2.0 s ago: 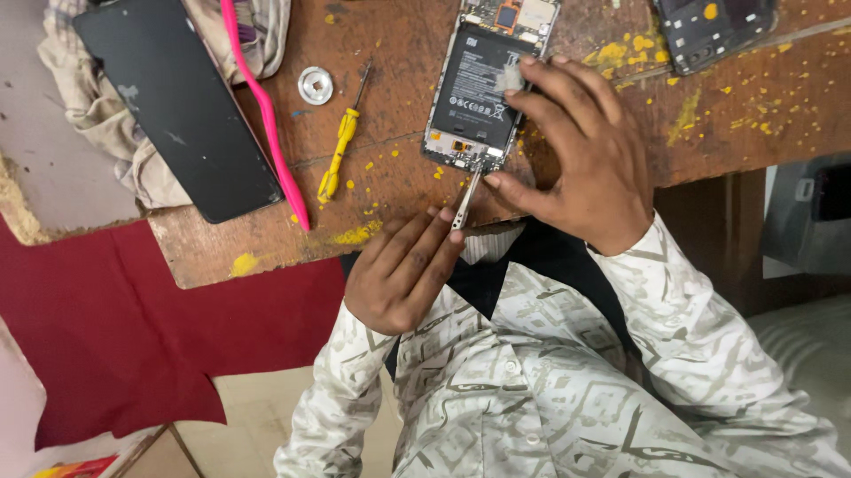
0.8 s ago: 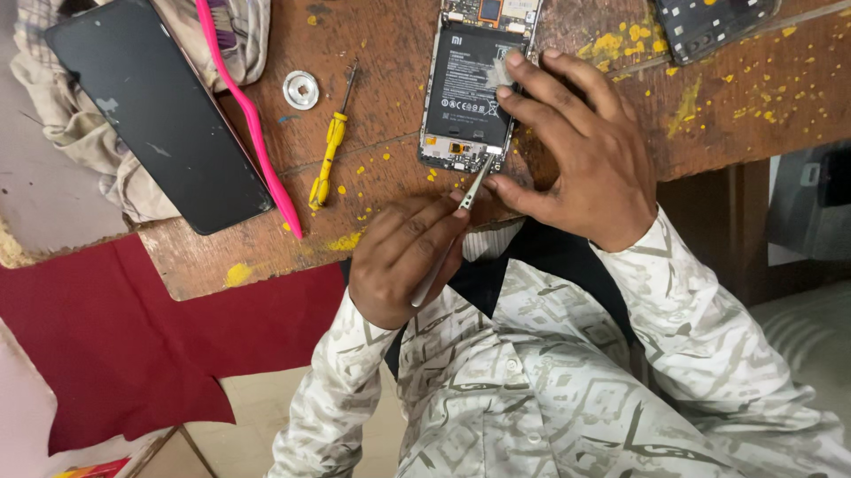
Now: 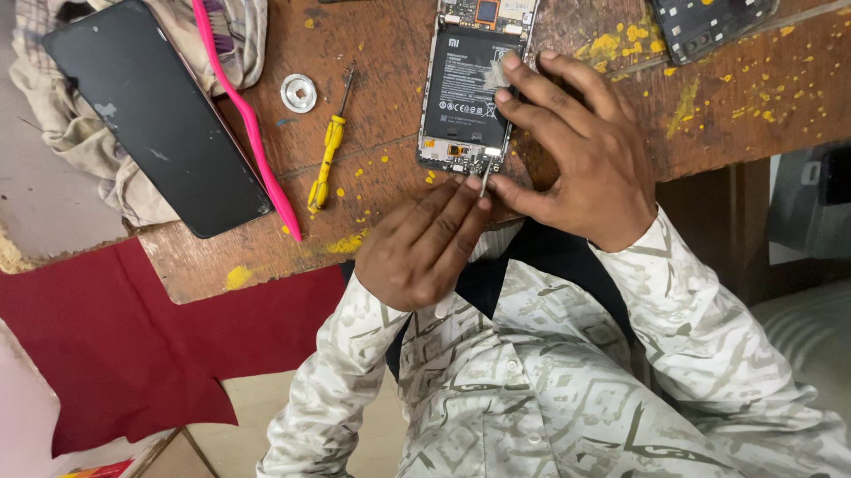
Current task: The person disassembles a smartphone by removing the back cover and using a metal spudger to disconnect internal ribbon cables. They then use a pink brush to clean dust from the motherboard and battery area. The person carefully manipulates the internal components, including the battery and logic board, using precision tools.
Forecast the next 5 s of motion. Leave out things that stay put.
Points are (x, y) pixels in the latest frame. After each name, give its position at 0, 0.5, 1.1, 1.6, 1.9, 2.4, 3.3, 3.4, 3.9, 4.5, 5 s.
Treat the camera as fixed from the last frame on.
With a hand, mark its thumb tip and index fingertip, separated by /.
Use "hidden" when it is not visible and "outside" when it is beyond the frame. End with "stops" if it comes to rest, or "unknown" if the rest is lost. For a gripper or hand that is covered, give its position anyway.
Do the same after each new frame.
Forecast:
metal tweezers: (481, 197) (484, 196) (464, 196) (454, 233) (444, 256) (429, 206) (437, 199) (448, 196) (432, 193) (419, 198) (424, 209)
left hand: (465, 223)/(478, 192) (469, 231)/(483, 194) (468, 218)/(464, 197) (460, 219)/(458, 204) (457, 230)/(446, 217) (438, 211)/(444, 174) (456, 209)/(469, 165) (459, 211)/(469, 167) (449, 190)/(460, 158) (437, 193)/(446, 158) (448, 207)/(450, 172)
right hand: (499, 178)/(504, 102) (499, 175)/(504, 103) (496, 170)/(505, 104) (504, 151)/(514, 108) (504, 160)/(517, 111) outside/(529, 465) (525, 136)/(511, 93) (523, 134)/(511, 90) (524, 134)/(510, 90) (519, 161)/(501, 148) (516, 164)/(493, 152)

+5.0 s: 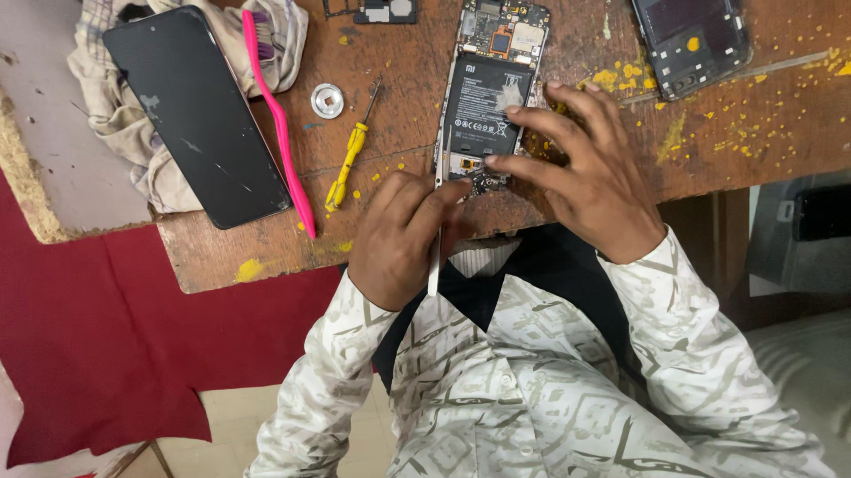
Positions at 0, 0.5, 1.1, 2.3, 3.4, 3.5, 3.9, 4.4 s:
metal tweezers: (436, 215) (448, 213) (452, 220) (472, 219) (467, 217) (466, 215) (469, 216) (481, 205)
left hand: (457, 215)/(463, 182) (467, 221)/(469, 180) (473, 225)/(473, 187) (472, 239)/(488, 202) (480, 233)/(489, 198) stops
right hand: (520, 182)/(500, 169) (522, 182)/(504, 177) (508, 192)/(516, 177) (499, 180)/(514, 170) (505, 191)/(519, 177) stops

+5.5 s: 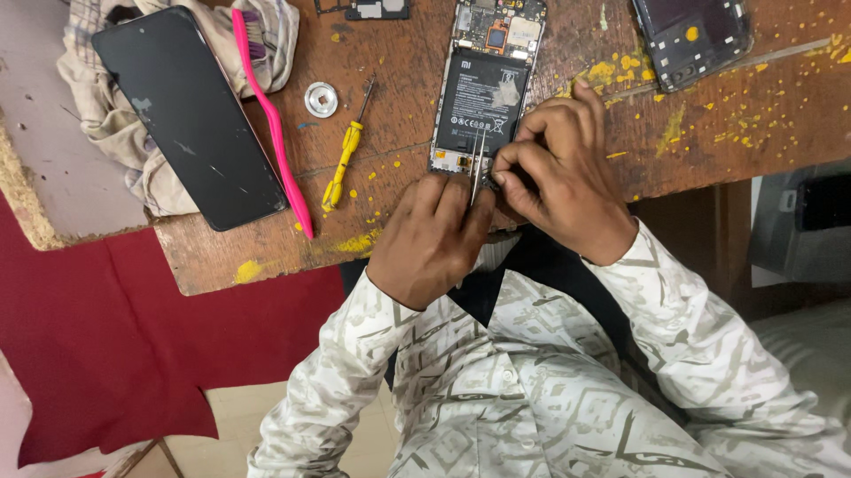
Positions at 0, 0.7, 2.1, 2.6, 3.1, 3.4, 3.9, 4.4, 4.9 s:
metal tweezers: (472, 202) (408, 189) (386, 184) (254, 83) (241, 47) (232, 24) outside stops
pink toothbrush: (274, 117) (274, 117) (274, 117) (274, 117) (274, 117) (265, 108) (257, 100) (393, 214) (355, 210)
small black circuit board: (485, 182) (436, 161) (431, 153) (431, 153) (426, 153) (418, 155) (427, 161) (411, 151) (416, 155)
opened smartphone with exposed battery: (488, 88) (495, 85) (512, 92) (515, 89) (509, 83) stops
left hand: (473, 228)/(483, 190) (425, 199)/(426, 166) (395, 183)/(392, 160) (244, 106)/(241, 47) unknown
right hand: (496, 178)/(513, 168) (561, 161)/(575, 146) (521, 195)/(543, 132) (449, 172)/(457, 137) (449, 176)/(452, 140) (450, 176)/(442, 153) (451, 185)/(447, 168) (439, 195)/(441, 172) (442, 196)/(439, 169)

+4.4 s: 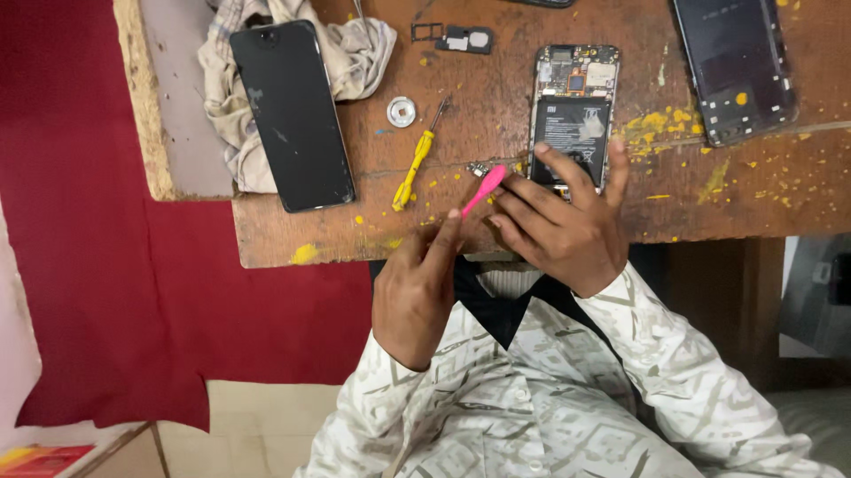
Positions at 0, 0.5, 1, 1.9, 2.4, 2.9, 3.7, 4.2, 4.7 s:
pink toothbrush: (456, 222) (422, 213) (448, 228) (424, 248) (424, 240) (474, 189) (515, 237) (474, 226) (458, 232)
small black circuit board: (483, 170) (486, 174) (478, 172) (486, 169) (481, 171) (512, 187) (552, 169) (572, 168) (572, 174)
left hand: (448, 252)/(451, 210) (433, 249)/(436, 203) (436, 251)/(442, 210) (429, 263)/(411, 237) (438, 258)/(422, 227) (508, 211)/(487, 185) (515, 239)/(509, 217) (488, 235)/(486, 212) (472, 237)/(465, 212)
right hand: (495, 215)/(501, 194) (498, 216)/(501, 191) (498, 215)/(500, 192) (480, 186)/(489, 159) (482, 187)/(497, 164) (548, 174)/(545, 166) (601, 181)/(608, 182) (609, 185)/(621, 180) (606, 181)/(614, 176)

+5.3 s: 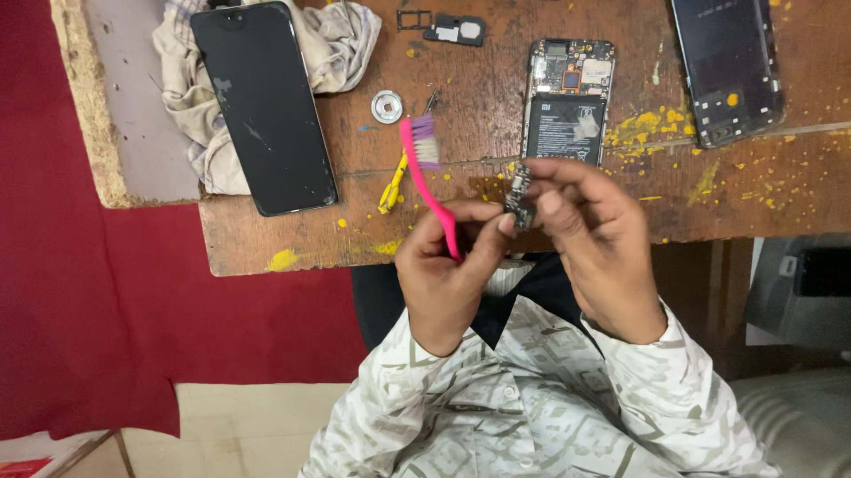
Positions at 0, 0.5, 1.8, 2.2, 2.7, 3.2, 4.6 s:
pink toothbrush: (447, 223) (470, 238) (362, 217) (366, 218) (426, 236) (432, 170) (425, 170)
small black circuit board: (519, 197) (535, 221) (443, 36) (446, 39) (457, 52) stops
opened smartphone with exposed battery: (565, 122) (565, 122) (565, 122) (565, 122) (565, 122) (568, 136) (562, 139)
yellow screwdriver: (404, 159) (404, 159) (404, 159) (404, 159) (404, 159) (424, 149) (417, 157)
left hand: (503, 227)/(497, 213) (492, 246)/(459, 247) (368, 215)/(396, 204) (372, 217)/(398, 207) (435, 229)/(415, 199) (440, 184)/(427, 147) (536, 218)/(533, 179)
right hand: (542, 207)/(533, 176) (544, 224)/(538, 217) (456, 27)/(458, 6) (465, 21)/outside (591, 204)/(618, 157) (584, 211)/(588, 179) (572, 230)/(595, 194)

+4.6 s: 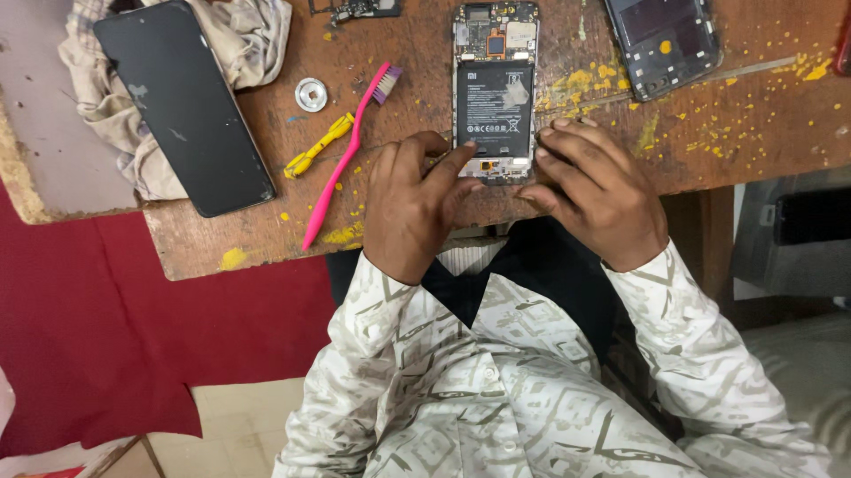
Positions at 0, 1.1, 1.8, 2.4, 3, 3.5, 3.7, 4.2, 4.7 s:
pink toothbrush: (352, 149) (352, 149) (455, 247) (479, 255) (478, 251) (463, 246) (450, 239) stops
opened smartphone with exposed battery: (493, 94) (493, 94) (493, 94) (500, 106) (496, 111) (503, 109) stops
left hand: (479, 186)/(469, 145) (371, 203)/(351, 187) (450, 281)/(450, 245) (471, 305)/(476, 265) (473, 302)/(477, 255) (457, 304)/(460, 252) (447, 297)/(448, 245) stops
right hand: (523, 194)/(541, 152) (523, 205)/(539, 159) (522, 212)/(523, 158) (529, 213)/(546, 188) (527, 218)/(537, 185) (528, 212)/(530, 178) (528, 219)/(527, 184) (520, 223)/(534, 196) (521, 206)/(530, 182)

